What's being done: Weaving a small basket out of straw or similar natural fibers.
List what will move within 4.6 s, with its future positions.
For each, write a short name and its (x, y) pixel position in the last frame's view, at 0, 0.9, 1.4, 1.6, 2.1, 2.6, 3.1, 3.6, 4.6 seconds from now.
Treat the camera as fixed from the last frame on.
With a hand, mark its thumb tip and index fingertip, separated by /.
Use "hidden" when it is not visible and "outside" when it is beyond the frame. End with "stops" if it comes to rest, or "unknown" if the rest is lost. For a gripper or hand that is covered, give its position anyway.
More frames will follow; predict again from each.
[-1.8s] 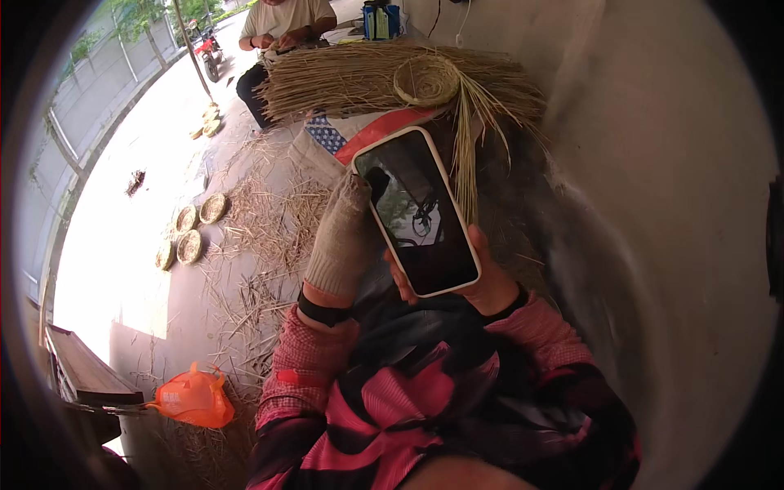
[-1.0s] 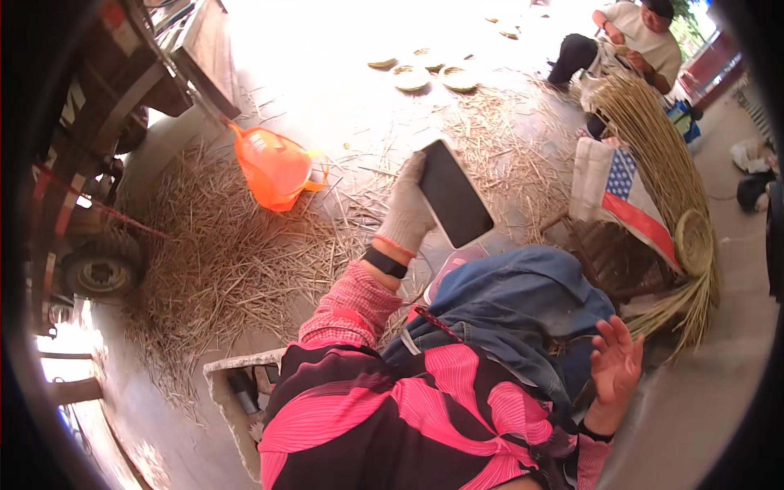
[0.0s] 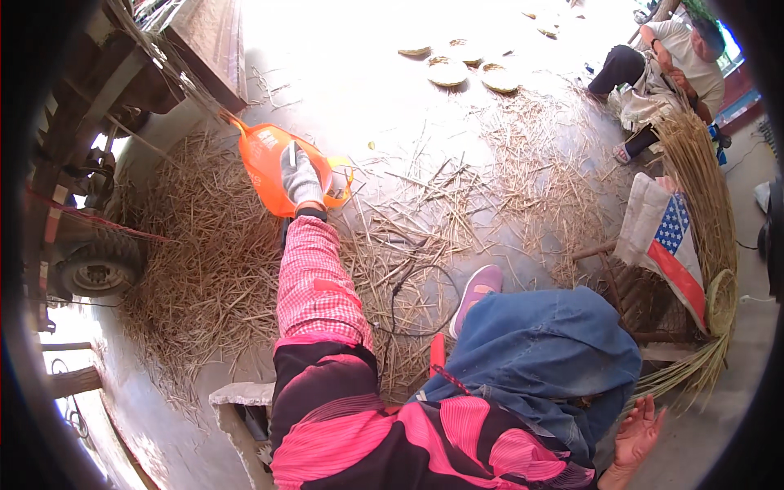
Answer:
smartphone in a light case: (294, 157) (277, 186) (268, 192) (295, 190) hidden hidden hidden hidden hidden
orange plastic bag: (277, 165) (273, 169) (262, 172) (289, 164) (275, 165) (220, 393) stops
unfinished straw basket with loose strands: (722, 303) (722, 303) (722, 303) (722, 303) (722, 303) (722, 303) (722, 303) (426, 171) (441, 215)
left hand: (298, 148)/(294, 143) (277, 175)/(283, 173) (273, 185)/(268, 187) (305, 188)/(300, 187) (319, 200)/(309, 199) (311, 235)/(313, 233) (339, 306)/(334, 290) (376, 373)/(375, 366) (413, 234)/(431, 209)
right hand: (663, 409)/(651, 393) (667, 394)/(654, 379) (669, 385)/(656, 371) (671, 391)/(658, 377) (670, 382)/(658, 367) (654, 335)/(639, 321) (458, 229)/(447, 229) (456, 148)/(464, 137) (466, 165)/(454, 144)

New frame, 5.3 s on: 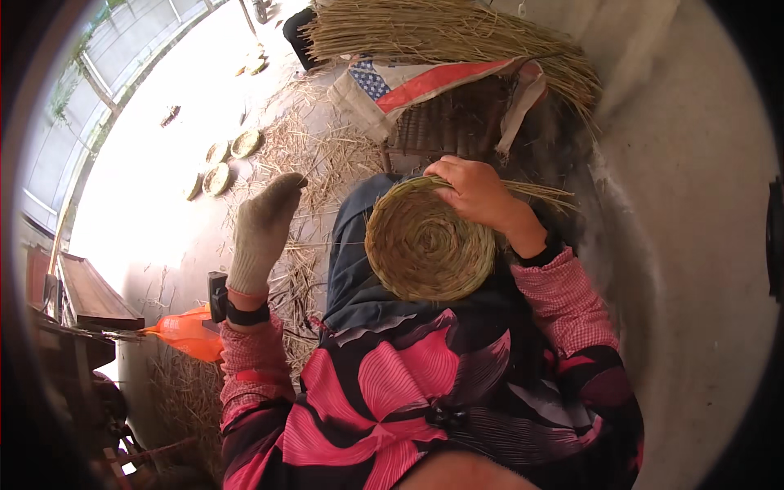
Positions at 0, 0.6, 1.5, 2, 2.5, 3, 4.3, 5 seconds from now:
unfinished straw basket with loose strands: (430, 240) (462, 332) (457, 354) (465, 352) (486, 348) (471, 340) (461, 341) (453, 340)
left hand: (288, 193)/(293, 177) (372, 343)/(375, 333) (413, 332)/(407, 294) (445, 329)/(439, 302) (430, 331)/(426, 305) (436, 322)/(442, 306) (416, 321)/(426, 310) (425, 321)/(434, 312)
right hand: (437, 190)/(427, 172) (471, 298)/(466, 284) (463, 320)/(460, 307) (460, 319)/(457, 305) (454, 310)/(458, 307) (451, 316)/(457, 311) (492, 150)/(499, 128) (482, 158)/(488, 130)

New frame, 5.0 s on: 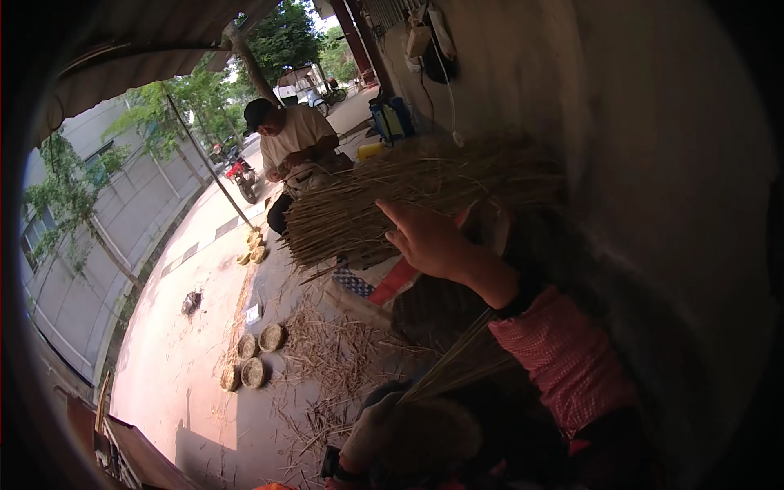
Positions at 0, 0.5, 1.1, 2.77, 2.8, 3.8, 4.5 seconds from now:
right hand: (387, 237)/(382, 202) (384, 238)/(378, 202) (602, 297)/(514, 305) (416, 414)/(411, 393) (417, 412)/(413, 391) unknown

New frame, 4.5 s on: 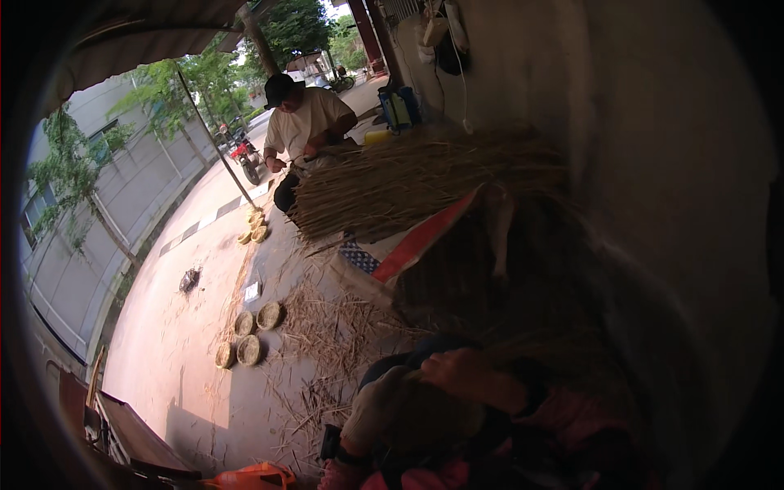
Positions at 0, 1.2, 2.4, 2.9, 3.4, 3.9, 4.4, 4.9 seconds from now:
unfinished straw basket with loose strands: (434, 412) (434, 411) (435, 411) (435, 411) (434, 409) (451, 384) (455, 392) (452, 399)
left hand: (410, 387)/(417, 373) (408, 384)/(409, 373) (407, 385)/(414, 372) (406, 383)/(409, 371) (415, 389)/(415, 371) (352, 356)/(359, 339) (427, 365)/(426, 348) (426, 366)/(430, 350)
right hand: (424, 381)/(431, 372) (424, 380)/(433, 371) (423, 380)/(432, 370) (422, 379)/(431, 369) (431, 376)/(436, 369) (459, 342)/(464, 329) (463, 353)/(467, 337) (453, 362)/(454, 348)

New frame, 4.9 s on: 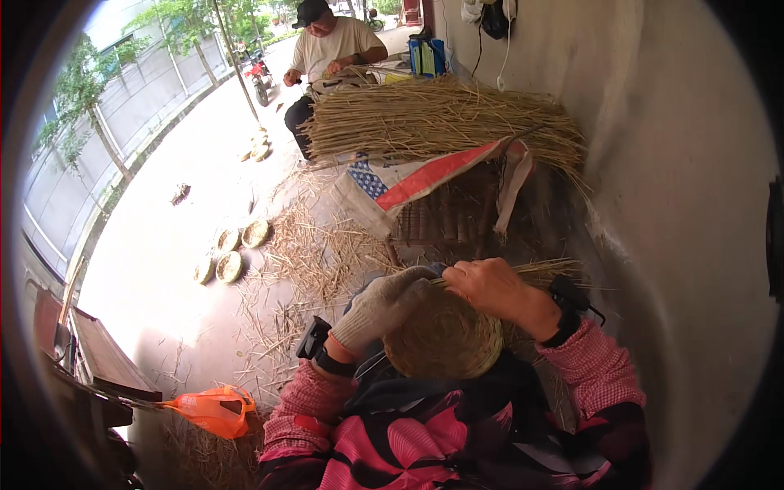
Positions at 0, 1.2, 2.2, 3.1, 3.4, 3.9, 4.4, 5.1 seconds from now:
long metal needle with thread: (371, 364) (371, 364) hidden hidden hidden (432, 279) (435, 293) (435, 293)
left hand: (424, 289)/(430, 274) (378, 277)/(384, 261) (405, 315)/(406, 304) (422, 301)/(420, 293) (404, 308)/(403, 301) (423, 312)/(425, 304) (409, 310)/(429, 297) (421, 289)/(435, 278)
right hand: (449, 292)/(453, 277) (463, 279)/(468, 279) (466, 276)/(475, 277) (464, 281)/(471, 281) (465, 280)/(474, 282) (451, 285)/(461, 285) (470, 296)/(480, 284) (466, 308)/(472, 292)

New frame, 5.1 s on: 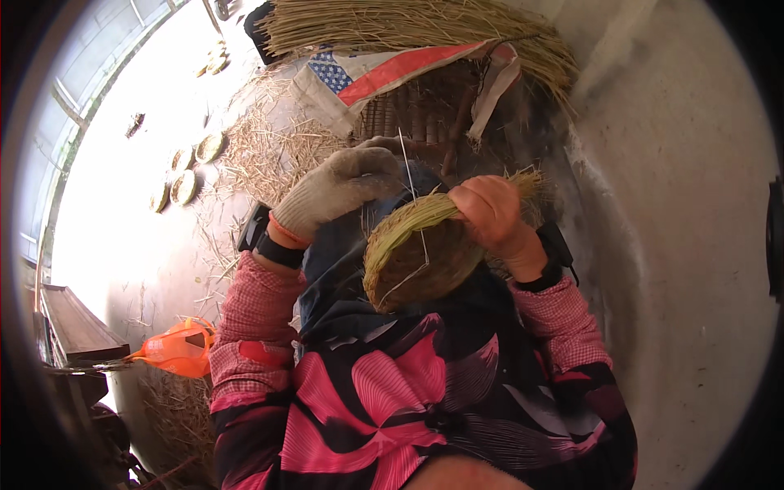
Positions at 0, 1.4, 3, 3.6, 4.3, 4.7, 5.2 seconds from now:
unfinished straw basket with loose strands: (424, 251) (426, 243) (430, 241) (426, 241) (396, 280) (408, 254) (413, 249)
long metal needle with thread: (412, 190) (412, 190) (92, 160) (96, 220) hidden hidden (386, 172)
left hand: (391, 188)/(407, 177) (385, 250)/(401, 230) (120, 124)/(123, 152) (126, 176)/(141, 204) (98, 141)/(95, 141) (151, 126)/(156, 119) (378, 198)/(380, 189)
right hand: (445, 214)/(452, 196) (421, 202)/(449, 189) (431, 200)/(452, 188) (388, 213)/(399, 181) (378, 264)/(385, 253) (382, 241)/(393, 212) (388, 228)/(400, 189)

